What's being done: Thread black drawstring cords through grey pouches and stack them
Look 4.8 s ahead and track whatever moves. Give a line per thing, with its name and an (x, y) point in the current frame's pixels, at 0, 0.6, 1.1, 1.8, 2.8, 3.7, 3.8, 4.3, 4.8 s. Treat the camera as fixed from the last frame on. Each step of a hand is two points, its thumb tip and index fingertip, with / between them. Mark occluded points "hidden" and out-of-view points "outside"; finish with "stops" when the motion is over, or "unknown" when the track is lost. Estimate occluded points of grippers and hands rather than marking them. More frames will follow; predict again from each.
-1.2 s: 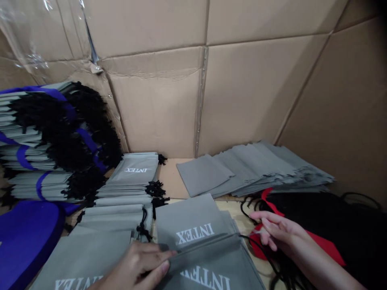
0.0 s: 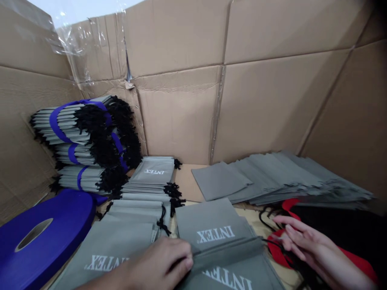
grey INTEX pouch: (225, 258) (217, 243) (217, 238) (220, 241) (214, 233) (221, 254) (221, 254) (217, 250) (220, 256)
black drawstring cord: hidden (173, 269) (162, 267) (270, 231) (250, 211) (275, 247) (272, 244) (269, 238) (265, 236)
thin metal threading needle: (260, 238) (262, 232) (297, 219) (341, 226) (290, 215) (226, 211) stops
left hand: (192, 262)/(184, 274) (185, 236)/(178, 249) (184, 231)/(174, 239) (190, 238)/(177, 245) (178, 229)/(169, 234) (185, 241)/(174, 247) stops
right hand: (280, 225)/(272, 220) (295, 217)/(294, 212) (356, 205)/(357, 200) outside (347, 211)/(328, 207) (289, 246)/(289, 264) (293, 243)/(290, 255) (293, 236)/(292, 249) (290, 232)/(284, 241)

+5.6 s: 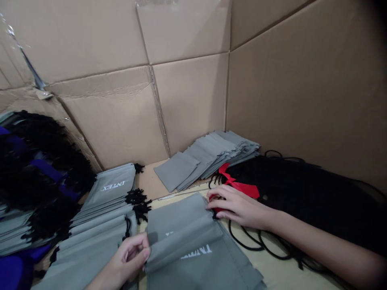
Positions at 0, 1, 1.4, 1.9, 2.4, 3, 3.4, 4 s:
grey INTEX pouch: (183, 239) (178, 235) (179, 232) (179, 230) (180, 236) stops
black drawstring cord: (214, 213) (218, 197) (216, 193) (213, 195) (218, 208) (218, 208) (218, 203) (217, 199)
left hand: (150, 247)/(141, 259) (144, 238)/(137, 252) (145, 237)/(137, 251) (145, 237)/(138, 251) (147, 238)/(139, 252) (147, 238)/(139, 251) (148, 240)/(141, 252) (151, 244)/(140, 255)
right hand: (218, 213)/(208, 208) (220, 193)/(216, 195) (226, 184)/(216, 185) (225, 185)/(214, 183) (227, 206)/(215, 196) (227, 202)/(215, 194) (223, 192)/(217, 188) (228, 192)/(221, 183)

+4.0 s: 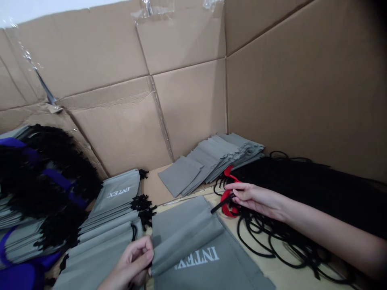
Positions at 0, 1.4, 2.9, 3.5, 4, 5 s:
grey INTEX pouch: (186, 240) (208, 249) (147, 252) (141, 233) (141, 234) (188, 252)
black drawstring cord: (222, 203) (196, 210) (199, 219) (201, 227) (196, 219) (196, 213)
left hand: (156, 250)/(147, 263) (198, 224)/(201, 206) (203, 229)/(203, 236) (197, 239)/(192, 233) (193, 226)/(188, 225) (196, 214)/(197, 220)

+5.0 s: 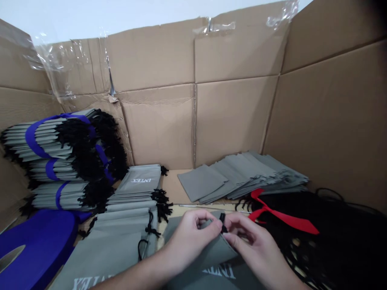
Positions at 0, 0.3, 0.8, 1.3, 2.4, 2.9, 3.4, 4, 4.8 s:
grey INTEX pouch: (209, 256) (206, 259) (202, 266) (197, 268) (205, 261) (206, 262) (201, 261) (194, 271) (200, 269)
black drawstring cord: (223, 222) (225, 227) (224, 238) (223, 249) (221, 230) (222, 230) (217, 226) (214, 224) (211, 223)
left hand: (224, 223)/(222, 230) (226, 230)/(218, 231) (221, 241)/(222, 242) (222, 255)/(221, 250) (228, 238)/(219, 230) (232, 240)/(219, 230) (217, 228)/(210, 222) (212, 224)/(209, 222) (208, 227)/(206, 228)
right hand: (223, 230)/(226, 234) (237, 230)/(224, 233) (227, 236)/(229, 242) (232, 253)/(223, 256) unknown

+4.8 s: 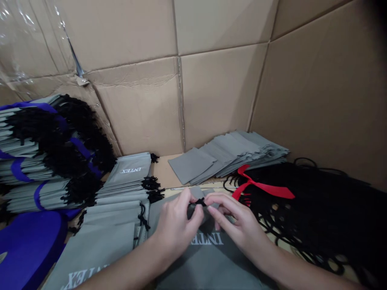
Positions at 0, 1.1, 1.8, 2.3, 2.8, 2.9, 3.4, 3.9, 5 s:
grey INTEX pouch: (190, 246) (198, 245) (195, 244) (199, 242) (196, 243) (195, 243) (188, 240) (193, 243) (199, 241)
black drawstring cord: (200, 203) (213, 218) (211, 213) (212, 213) (212, 215) (213, 210) (213, 204) (214, 210) (222, 204)
left hand: (198, 206)/(195, 208) (210, 218)/(210, 217) (207, 213)/(210, 212) (209, 215)/(210, 212) (210, 217)/(208, 212) (210, 214)/(205, 219) (207, 208)/(212, 207) (211, 213)/(215, 217) (207, 219)/(215, 223)
right hand: (211, 210)/(206, 208) (213, 215)/(216, 221) (210, 207)/(210, 213) (217, 208)/(218, 216) (211, 211)/(223, 221) (212, 202)/(223, 214) (215, 194)/(220, 209) (212, 199)/(227, 217) unknown

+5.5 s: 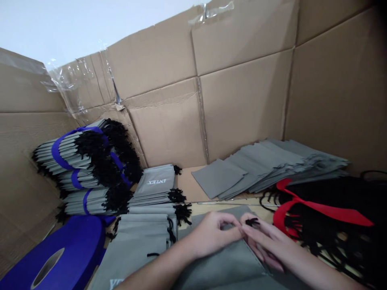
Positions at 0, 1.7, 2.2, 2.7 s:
grey INTEX pouch: (224, 266) (229, 267) (222, 261) (182, 216)
black drawstring cord: (252, 222) (253, 242) (246, 225) (176, 166)
left hand: (248, 228)/(248, 238) (251, 246)/(242, 253) (240, 220)/(247, 221) (183, 170)/(180, 159)

